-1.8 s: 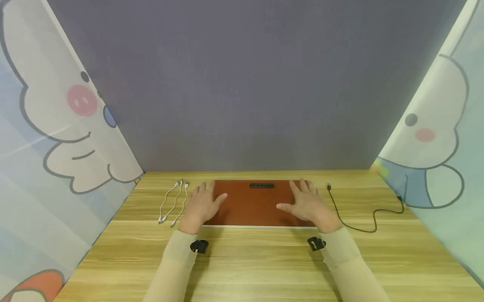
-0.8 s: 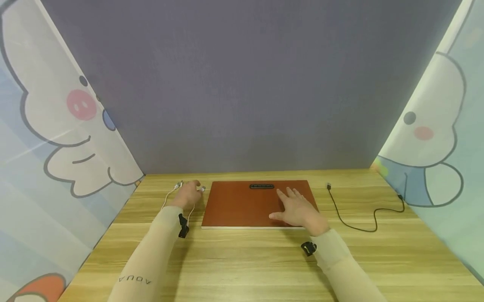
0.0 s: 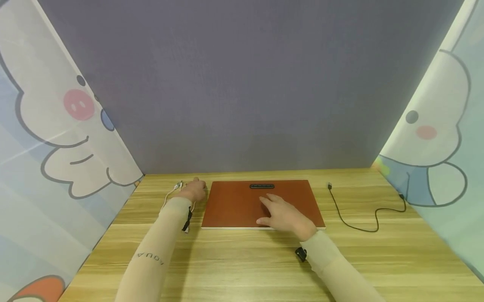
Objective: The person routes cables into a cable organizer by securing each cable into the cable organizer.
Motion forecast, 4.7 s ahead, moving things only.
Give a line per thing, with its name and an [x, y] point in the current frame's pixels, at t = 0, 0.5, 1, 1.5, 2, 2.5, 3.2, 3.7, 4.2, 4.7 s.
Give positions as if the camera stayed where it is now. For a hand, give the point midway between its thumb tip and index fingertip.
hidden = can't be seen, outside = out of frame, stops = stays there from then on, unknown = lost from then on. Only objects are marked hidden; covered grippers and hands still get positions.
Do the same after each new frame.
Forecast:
short white USB cable: [193, 208] [192, 209] [195, 211] [202, 209] [207, 208] [212, 209] [222, 209] [226, 206] [231, 202] [237, 195]
left hand: [202, 193] [199, 193] [199, 192] [203, 186] [206, 183] [208, 184] [216, 182] [221, 179] [226, 173] [230, 166]
right hand: [258, 213] [253, 214] [254, 214] [247, 216] [240, 212] [233, 212] [227, 213] [224, 216] [225, 215] [233, 211]

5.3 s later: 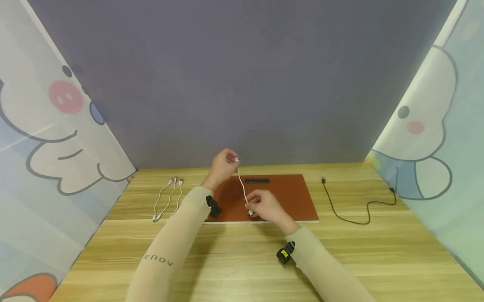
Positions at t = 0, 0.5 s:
short white USB cable: [244, 187] [254, 185]
left hand: [237, 160] [250, 160]
right hand: [245, 206] [255, 206]

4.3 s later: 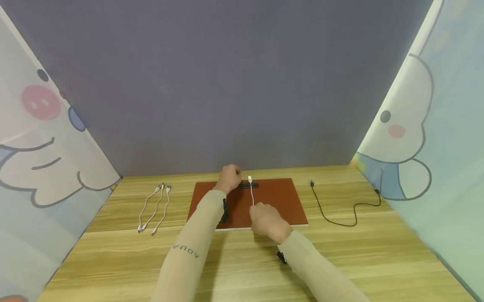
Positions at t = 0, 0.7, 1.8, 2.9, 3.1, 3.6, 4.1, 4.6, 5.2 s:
short white USB cable: [166, 210] [166, 210] [166, 210] [168, 211] [169, 211] [171, 211] [182, 210] [200, 212] [217, 213]
left hand: [240, 178] [220, 176] [180, 169] [171, 191] [170, 193] [175, 187] [185, 182] [202, 187] [220, 186]
right hand: [256, 229] [257, 229] [257, 229] [259, 228] [259, 229] [258, 229] [258, 228] [257, 229] [250, 218]

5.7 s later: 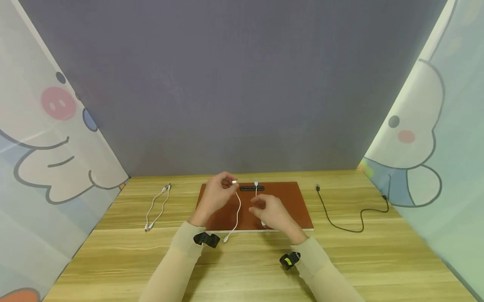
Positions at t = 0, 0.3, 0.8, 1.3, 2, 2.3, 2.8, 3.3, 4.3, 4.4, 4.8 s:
short white USB cable: [238, 211] [244, 212] [247, 211] [250, 209] [250, 205] stops
left hand: [236, 185] [240, 185] [241, 184] [242, 182] [243, 176] [246, 176] [249, 176] [252, 182] [252, 181] [252, 182] [248, 185]
right hand: [249, 209] [245, 212] [245, 213] [249, 212] [250, 213] [253, 214] [255, 217] [255, 226] [256, 232] stops

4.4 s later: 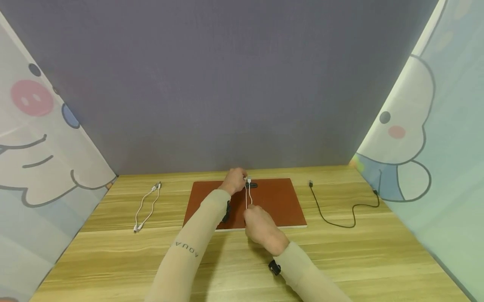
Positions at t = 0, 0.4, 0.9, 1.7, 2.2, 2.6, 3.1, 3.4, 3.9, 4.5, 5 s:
short white USB cable: [153, 207] [153, 207] [153, 207] [153, 207] hidden hidden hidden hidden hidden [181, 209] [183, 211]
left hand: [245, 179] [241, 183] [225, 181] [195, 179] [180, 183] [165, 188] [165, 190] [166, 190] [170, 192] [184, 194] [191, 192]

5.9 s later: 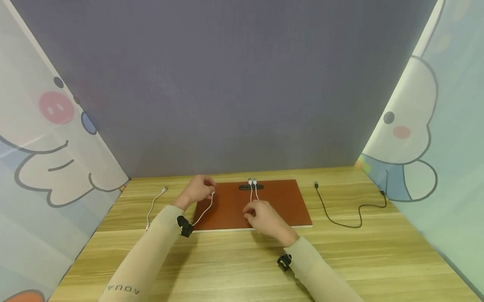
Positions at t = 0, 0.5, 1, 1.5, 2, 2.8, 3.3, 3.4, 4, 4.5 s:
short white USB cable: [205, 211] [209, 209] [206, 209] [212, 208] [224, 205] [237, 199] [237, 198] [238, 195] [241, 192] [242, 194]
left hand: [213, 189] [221, 187] [220, 188] [226, 184] [233, 180] [238, 174] [235, 167] [234, 165] [233, 162] [236, 166]
right hand: [243, 219] [240, 213] [236, 215] [233, 216] [228, 218] [229, 222] [232, 221] [232, 221] [240, 219] [243, 220]

